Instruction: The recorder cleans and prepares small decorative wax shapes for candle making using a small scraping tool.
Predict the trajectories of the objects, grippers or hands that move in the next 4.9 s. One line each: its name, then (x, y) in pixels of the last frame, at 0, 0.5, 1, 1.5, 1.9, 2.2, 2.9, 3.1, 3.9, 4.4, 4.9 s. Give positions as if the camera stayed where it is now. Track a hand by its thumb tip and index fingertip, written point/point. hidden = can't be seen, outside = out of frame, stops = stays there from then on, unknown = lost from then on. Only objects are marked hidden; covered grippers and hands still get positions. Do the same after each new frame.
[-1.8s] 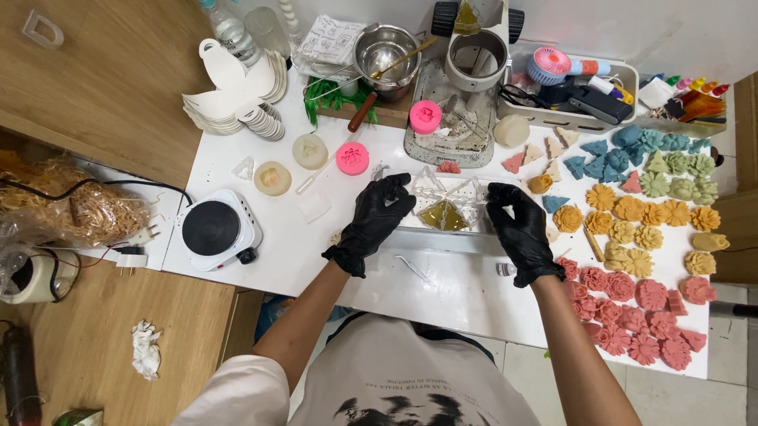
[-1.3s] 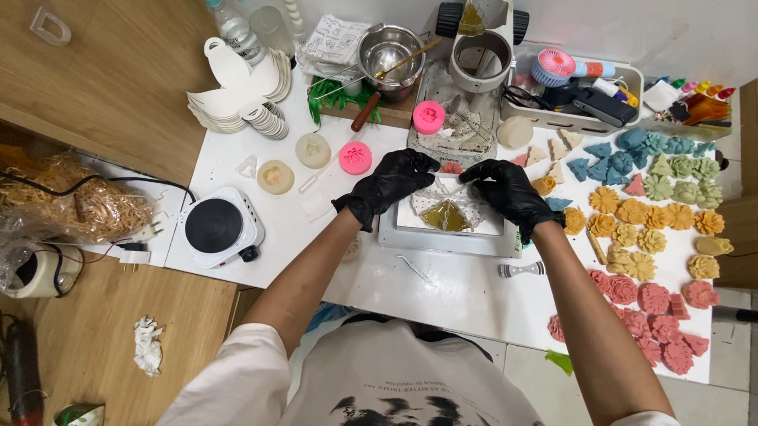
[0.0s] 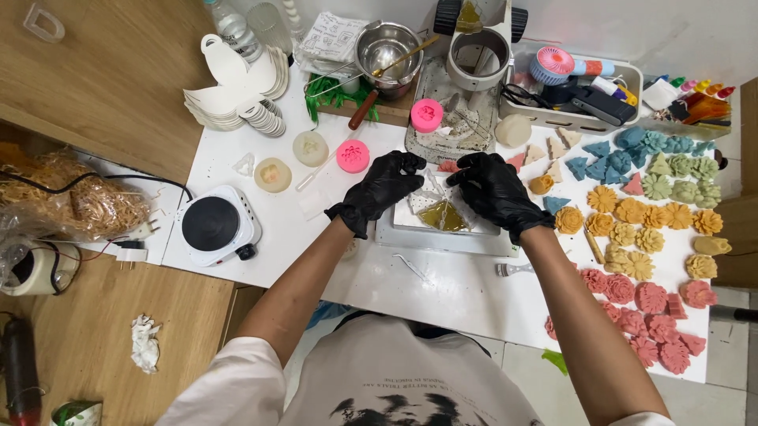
clear triangular mold: (244, 164) (244, 164) (244, 164) (244, 164) (244, 164) (244, 164) (244, 164) (244, 164) (244, 164) (244, 164) (231, 152)
left hand: (422, 183)/(423, 166) (418, 178)/(420, 164) (418, 174)/(421, 162) (411, 225)/(401, 197) (413, 232)/(404, 186) (415, 231)/(407, 183) (419, 175)/(429, 158) (412, 173)/(419, 152) (221, 261)/(223, 247) (219, 185)/(215, 173) (247, 167)/(240, 166)
right hand: (464, 192)/(454, 178) (472, 183)/(459, 168) (480, 185)/(469, 172) (466, 189)/(454, 179) (461, 197)/(450, 184) (463, 194)/(450, 176) (490, 184)/(474, 177) (496, 184)/(482, 169) (524, 212)/(521, 197) (445, 235)/(442, 222) (541, 318)/(539, 303)

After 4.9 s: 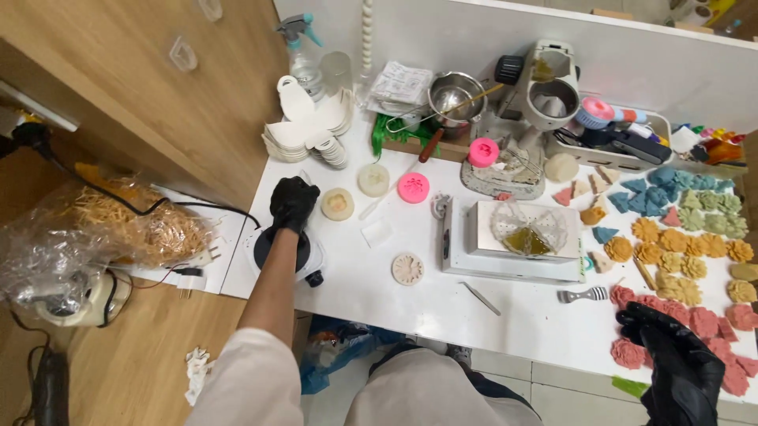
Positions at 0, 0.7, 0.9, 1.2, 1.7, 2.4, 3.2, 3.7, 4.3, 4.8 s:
clear triangular mold: (304, 179) (543, 213) (574, 165) (520, 189) (514, 196) (522, 201) (515, 196) stops
left hand: (317, 193)/(308, 192) (554, 244)/(554, 219) (523, 216)/(516, 189) (496, 200)/(494, 184) (491, 200)/(495, 184) (494, 199)/(497, 182) (419, 218)/(425, 206) (368, 238)/(376, 226) outside/(230, 403) outside
right hand: (646, 327)/(638, 315) (553, 236)/(558, 209) (583, 173)/(576, 162) (522, 181)/(511, 182) (524, 186)/(511, 179) (538, 188)/(525, 183) (652, 287)/(645, 280) (571, 304)/(561, 302) (447, 302)/(436, 302) (427, 292)/(416, 291)

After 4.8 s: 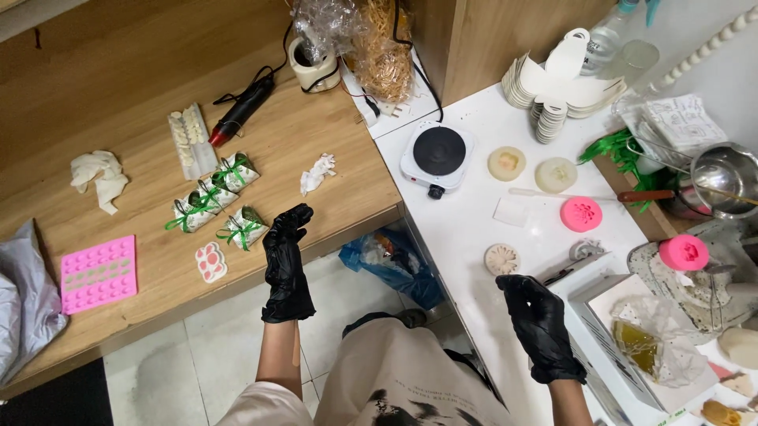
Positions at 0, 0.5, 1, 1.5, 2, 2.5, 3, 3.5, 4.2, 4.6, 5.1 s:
crumpled white tissue: (317, 174) (317, 174) (327, 161) (414, 115) (418, 135) (409, 154) (411, 176) (449, 195) (458, 119) (477, 124) (501, 129)
left hand: (289, 216)/(302, 209) (306, 204)/(316, 196) (324, 173)/(322, 159) (403, 114)/(415, 103) (407, 132)/(425, 123) (408, 155)/(405, 146) (415, 173)/(417, 164) (425, 176)/(434, 166) (294, 123)/(313, 124) (284, 141)/(301, 140) (304, 144)/(320, 142)
right hand: (507, 291)/(500, 280) (515, 294)/(508, 283) (504, 289)/(499, 279) (489, 314)/(486, 305) (493, 323)/(491, 311) (473, 294)/(470, 287) (463, 259)/(458, 250) (457, 174)/(462, 148) (458, 111)/(459, 104) (506, 103)/(504, 96) (502, 134)/(499, 126)

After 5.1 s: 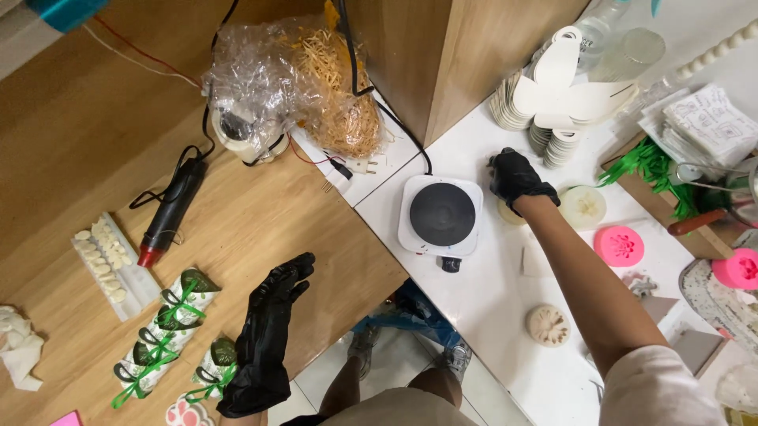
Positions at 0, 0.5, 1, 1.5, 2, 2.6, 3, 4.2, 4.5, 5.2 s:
crumpled white tissue: (490, 163) (442, 258) (422, 255) (400, 249) (470, 345) (513, 237) (478, 263) (504, 342) (476, 291) (494, 286)
left hand: (287, 273)/(303, 259) (373, 305)/(377, 278) (423, 264)/(424, 252) (391, 250)/(394, 246) (461, 343)/(469, 339) (362, 296)/(374, 286) (372, 302)/(384, 297) (322, 281)/(335, 275) (328, 288)/(341, 282) (324, 287)/(336, 281)
right hand: (496, 174)/(491, 166) (467, 274)/(467, 259) (468, 350)/(473, 330) (471, 378)/(470, 358) (463, 357)/(479, 340) (516, 249)/(517, 237) (484, 270)/(482, 260) (506, 343)/(507, 339) (486, 300)/(487, 294) (496, 293)/(499, 288)

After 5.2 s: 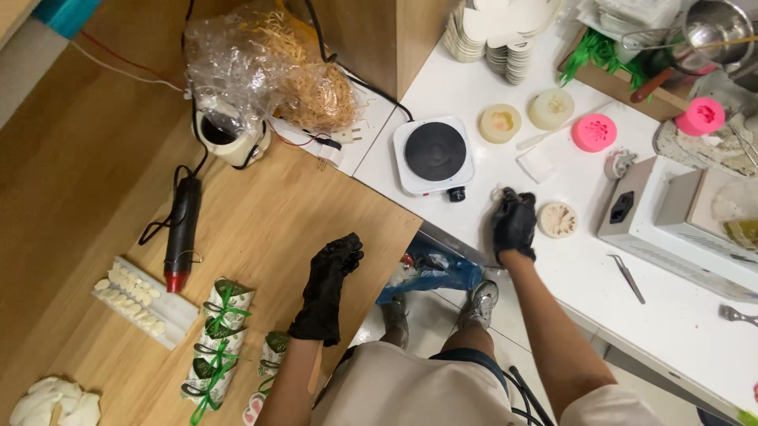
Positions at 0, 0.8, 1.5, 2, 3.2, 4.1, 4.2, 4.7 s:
crumpled white tissue: (497, 196) (424, 262) (320, 166) (429, 234) (310, 170) hidden hidden hidden
white power adapter: (327, 153) (327, 153) (327, 153) (327, 153) (327, 153) (296, 155) stops
left hand: (346, 247)/(354, 240) (338, 276)/(343, 266) (322, 172)/(311, 157) (411, 241)/(415, 232) (311, 177)/(310, 178) (340, 165)/(340, 165) (355, 148)/(351, 149) (365, 133)/(363, 139)
right hand: (502, 201)/(503, 197) (430, 256)/(424, 257) (478, 281)/(476, 268) (481, 277)/(473, 265) (523, 288)/(515, 276) (510, 285)/(506, 274) (509, 281)/(504, 271) (503, 287)/(496, 277)

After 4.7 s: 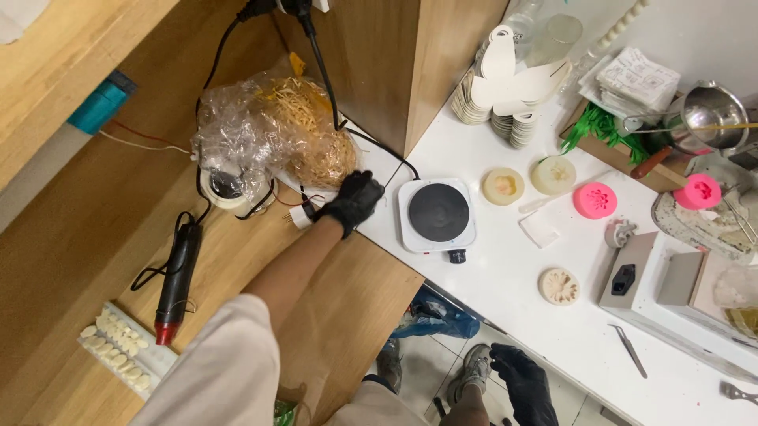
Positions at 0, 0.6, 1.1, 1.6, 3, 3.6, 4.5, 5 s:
left hand: (374, 193)/(372, 198) (383, 194)/(383, 193) (371, 159)/(373, 151) (315, 102)/(315, 101) (341, 176)/(326, 174) (661, 353)/(664, 293) outside (689, 321)/(679, 299)
right hand: (502, 360)/(495, 347) (439, 295)/(431, 284) (472, 295)/(461, 281) (473, 284)/(461, 272) (493, 324)/(491, 324) outside outside outside

